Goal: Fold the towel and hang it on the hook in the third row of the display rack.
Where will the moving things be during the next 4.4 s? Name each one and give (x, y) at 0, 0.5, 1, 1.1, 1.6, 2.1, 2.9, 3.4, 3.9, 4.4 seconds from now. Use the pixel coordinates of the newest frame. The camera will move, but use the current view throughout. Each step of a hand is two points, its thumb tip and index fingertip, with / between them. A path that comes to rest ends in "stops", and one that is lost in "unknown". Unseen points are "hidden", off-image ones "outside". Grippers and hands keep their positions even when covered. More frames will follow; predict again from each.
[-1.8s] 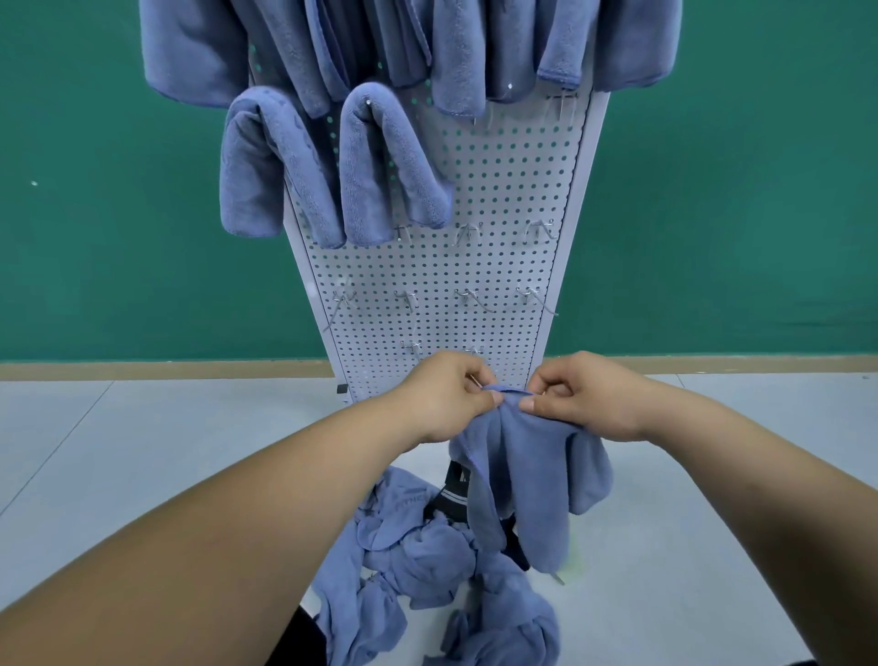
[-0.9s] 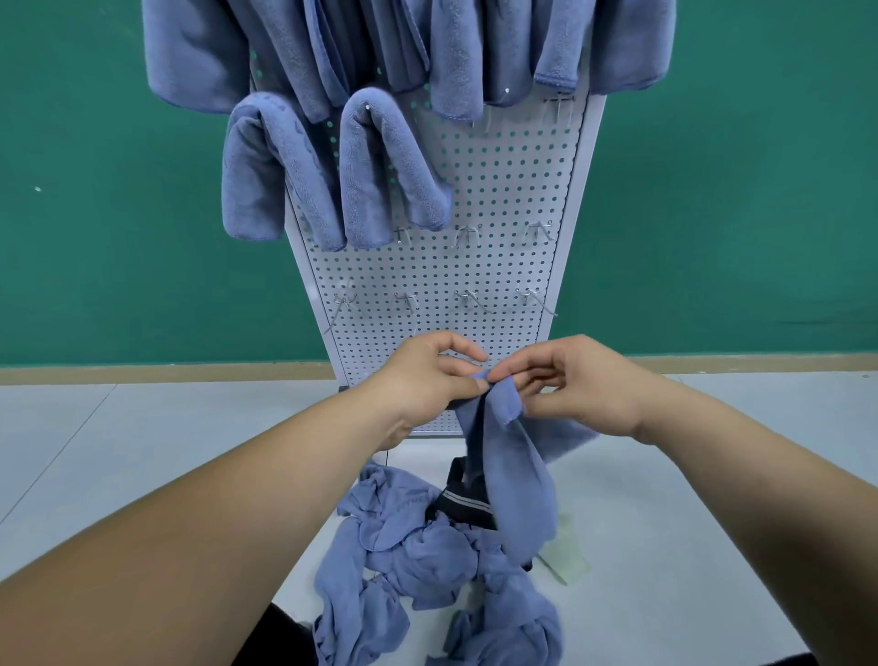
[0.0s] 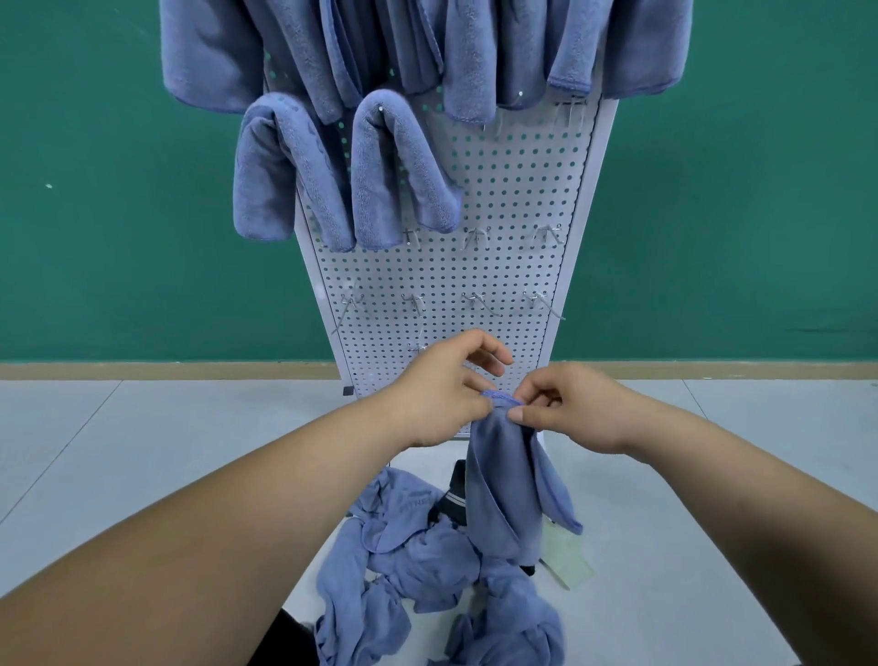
blue yoga fitness towel: (510, 478) (512, 472) (494, 451) (486, 436) (489, 432) (499, 410) (497, 457) (502, 455) (468, 442) (495, 443)
left hand: (483, 405)/(507, 365) (511, 401)/(502, 375) (429, 363)/(435, 352) (415, 365)/(420, 356) (399, 361)/(408, 350) (414, 347)/(407, 353) (499, 380)/(495, 379) (482, 373)/(500, 368) (488, 380)/(476, 359) (484, 376)/(483, 370)
right hand: (508, 414)/(519, 415) (512, 398)/(524, 404) (589, 435)/(601, 429) (595, 420)/(605, 418) (610, 387)/(613, 390) (604, 354)/(607, 365) (513, 373)/(507, 375) (500, 387)/(505, 379) (528, 373)/(516, 370) (513, 372)/(501, 366)

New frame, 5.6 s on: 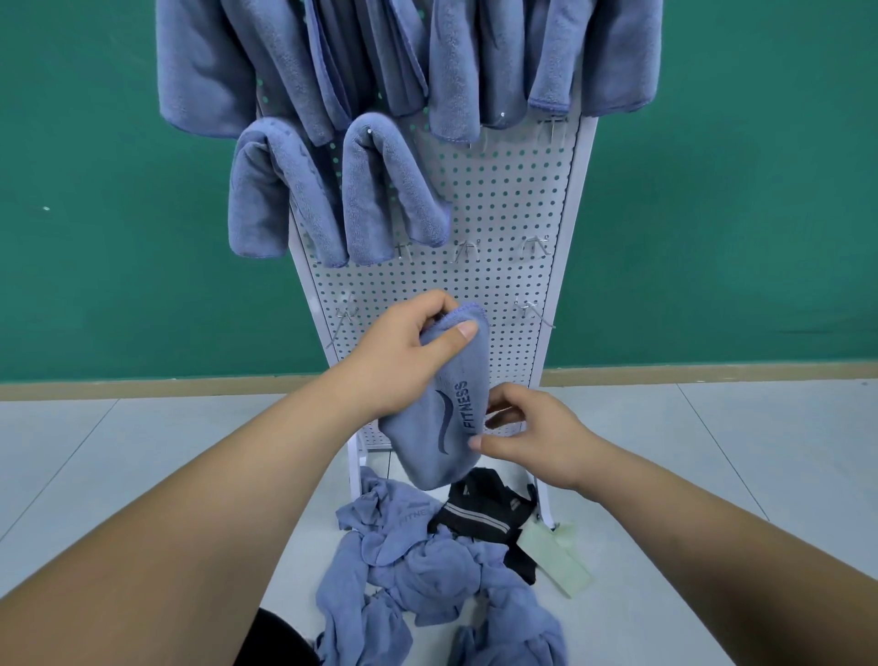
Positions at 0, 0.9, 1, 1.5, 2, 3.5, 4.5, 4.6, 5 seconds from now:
blue yoga fitness towel: (442, 405) (458, 343) (458, 331) (466, 373) (490, 365) (506, 372) (531, 335) (524, 323) (502, 268)
left hand: (471, 327)/(457, 338) (448, 248)/(448, 257) (446, 226)/(454, 240) (370, 289)/(368, 318) (381, 301)/(372, 309) (409, 341)/(408, 341) (500, 329)/(481, 334) (491, 322)/(467, 319) (473, 247)/(494, 247)
right hand: (472, 442)/(478, 410) (503, 396)/(526, 389) (509, 374)/(514, 379) (554, 360)/(574, 347) (597, 336)/(622, 302) (592, 361)/(593, 352) (557, 314)/(543, 313) (547, 306)/(548, 297) (522, 241)/(525, 224)

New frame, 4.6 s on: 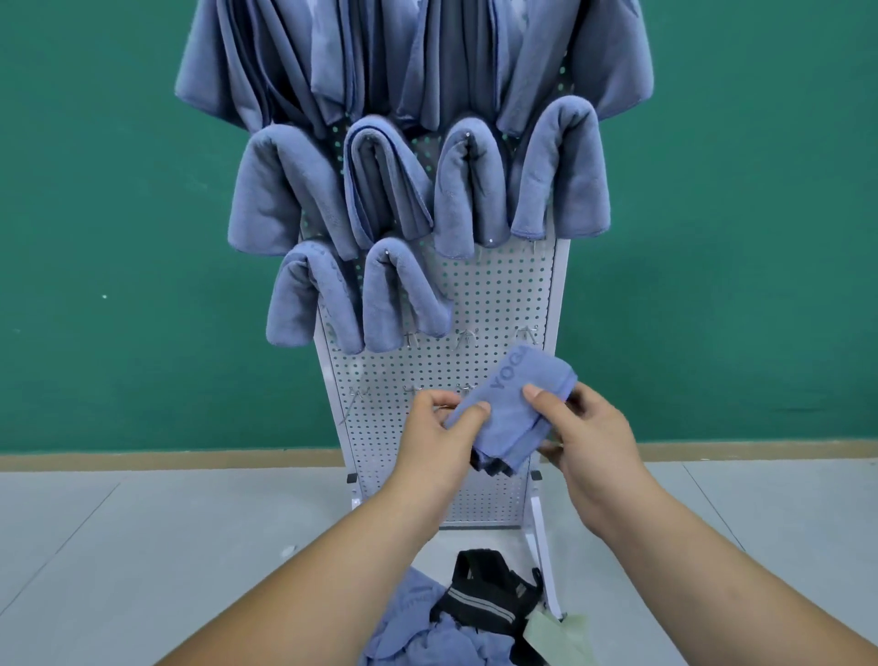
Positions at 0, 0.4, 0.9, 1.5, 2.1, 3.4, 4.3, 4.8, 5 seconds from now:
blue yoga fitness towel: (512, 406) (495, 364) (499, 295) (493, 247) (476, 254) (476, 277) stops
left hand: (485, 405)/(464, 401) (467, 345)/(485, 343) (475, 298)/(478, 267) (455, 251)/(454, 267) (444, 233)/(445, 227) (454, 439)/(452, 405) outside outside/(492, 638) (485, 626)/(482, 637)
right hand: (531, 392)/(534, 382) (507, 340)/(510, 324) (523, 291)/(509, 264) (516, 229)/(518, 250) (504, 232)/(507, 214) (492, 403)/(495, 371) outside (512, 660)/(503, 663) (509, 617)/(503, 621)

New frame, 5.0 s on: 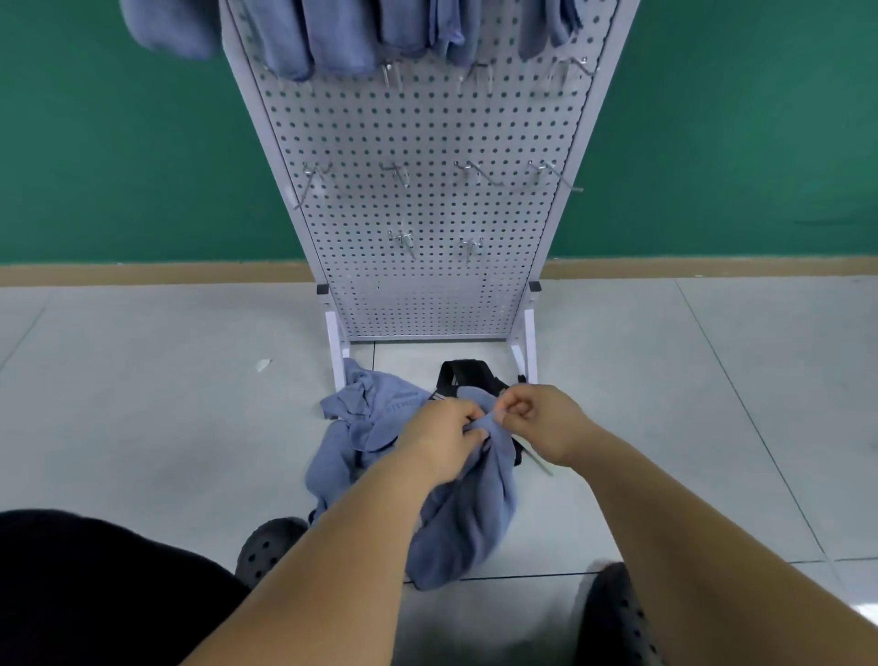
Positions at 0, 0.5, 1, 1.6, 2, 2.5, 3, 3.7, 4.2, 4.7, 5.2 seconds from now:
blue yoga fitness towel: (466, 501) (514, 408) (516, 375) (530, 350) (555, 362) (548, 333) (516, 323) (561, 383) (562, 333) (568, 387) (545, 362)
left hand: (478, 427)/(476, 437) (533, 297)/(510, 302) (499, 276)/(487, 251) (534, 252)/(499, 248) (474, 256)/(485, 254) (485, 227)/(484, 231) (361, 233)/(354, 251) (515, 274)/(511, 284) (465, 279)/(464, 280) (516, 290)/(518, 255) (553, 287)/(545, 240)
right hand: (504, 420)/(499, 424) (523, 338)/(516, 297) (520, 326)/(543, 289) (523, 259)/(545, 288) (531, 280)/(548, 285) (560, 237)/(572, 261) (639, 301)/(652, 307) (536, 287)/(552, 289) (620, 293)/(626, 286) (572, 307)/(563, 292) (550, 269)/(574, 281)

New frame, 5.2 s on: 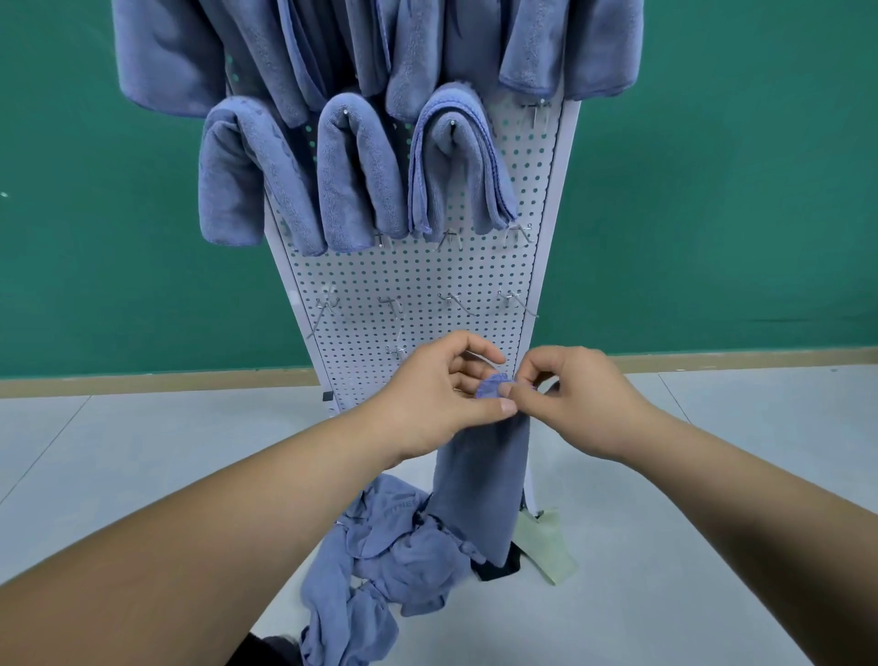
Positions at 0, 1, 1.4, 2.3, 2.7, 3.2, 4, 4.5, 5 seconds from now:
blue yoga fitness towel: (483, 474) (485, 427) (476, 432) (502, 469) (496, 465) (504, 441) (509, 450) (490, 427) (494, 386)
left hand: (507, 404)/(499, 367) (398, 373)/(404, 365) (385, 366)/(380, 364) (478, 371)/(474, 376) (487, 390)/(499, 395) (463, 397)/(462, 376) (491, 389)/(485, 389) (436, 325)/(436, 338) (381, 336)/(380, 347)
right hand: (506, 389)/(526, 398) (601, 412)/(609, 411) (598, 390)/(599, 392) (519, 364)/(524, 367) (506, 382)/(504, 380) (528, 363)/(518, 354) (517, 374)/(514, 363) (532, 485)/(537, 466) (585, 371)/(583, 366)

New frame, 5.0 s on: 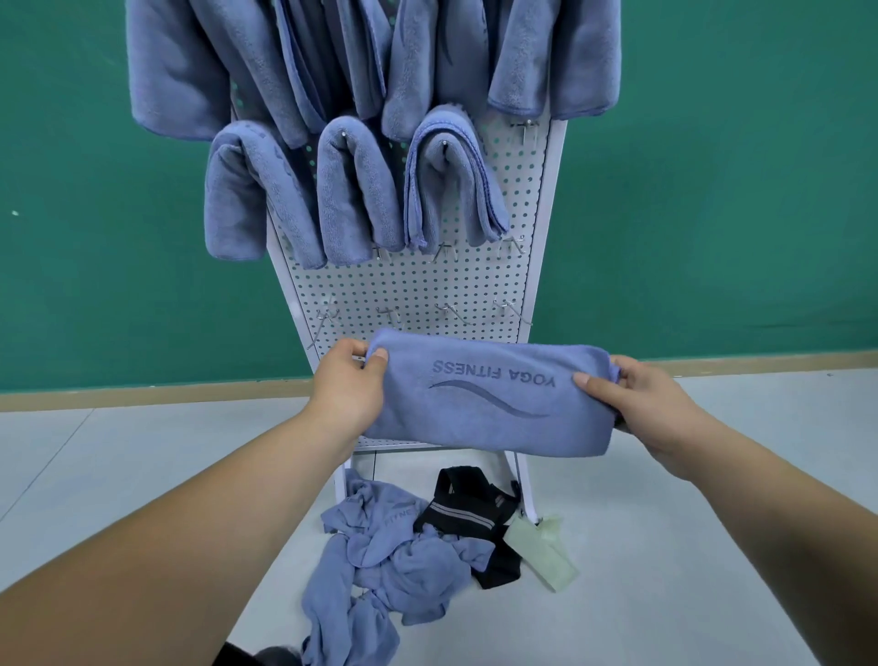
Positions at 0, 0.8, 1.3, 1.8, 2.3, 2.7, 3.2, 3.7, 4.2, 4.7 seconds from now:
blue yoga fitness towel: (488, 393) (500, 401) (499, 388) (493, 393) (497, 409) (508, 406) (537, 293) (549, 69) (545, 111) (539, 156)
left hand: (379, 345)/(378, 357) (430, 384)/(421, 361) (403, 374)/(400, 379) (427, 431)/(432, 416) (472, 422)/(457, 401) (518, 425)/(502, 380) (511, 282)/(511, 267) (507, 76)/(498, 57) (512, 128)/(501, 115) (503, 167)/(494, 142)
right hand: (577, 377)/(576, 373) (572, 386)/(578, 363) (591, 381)/(594, 386) (569, 347)/(568, 339) (587, 408)/(558, 385) (530, 424)/(523, 404) (566, 315)/(580, 307) (573, 87)/(565, 68) (561, 132)/(580, 126) (564, 152)/(565, 128)

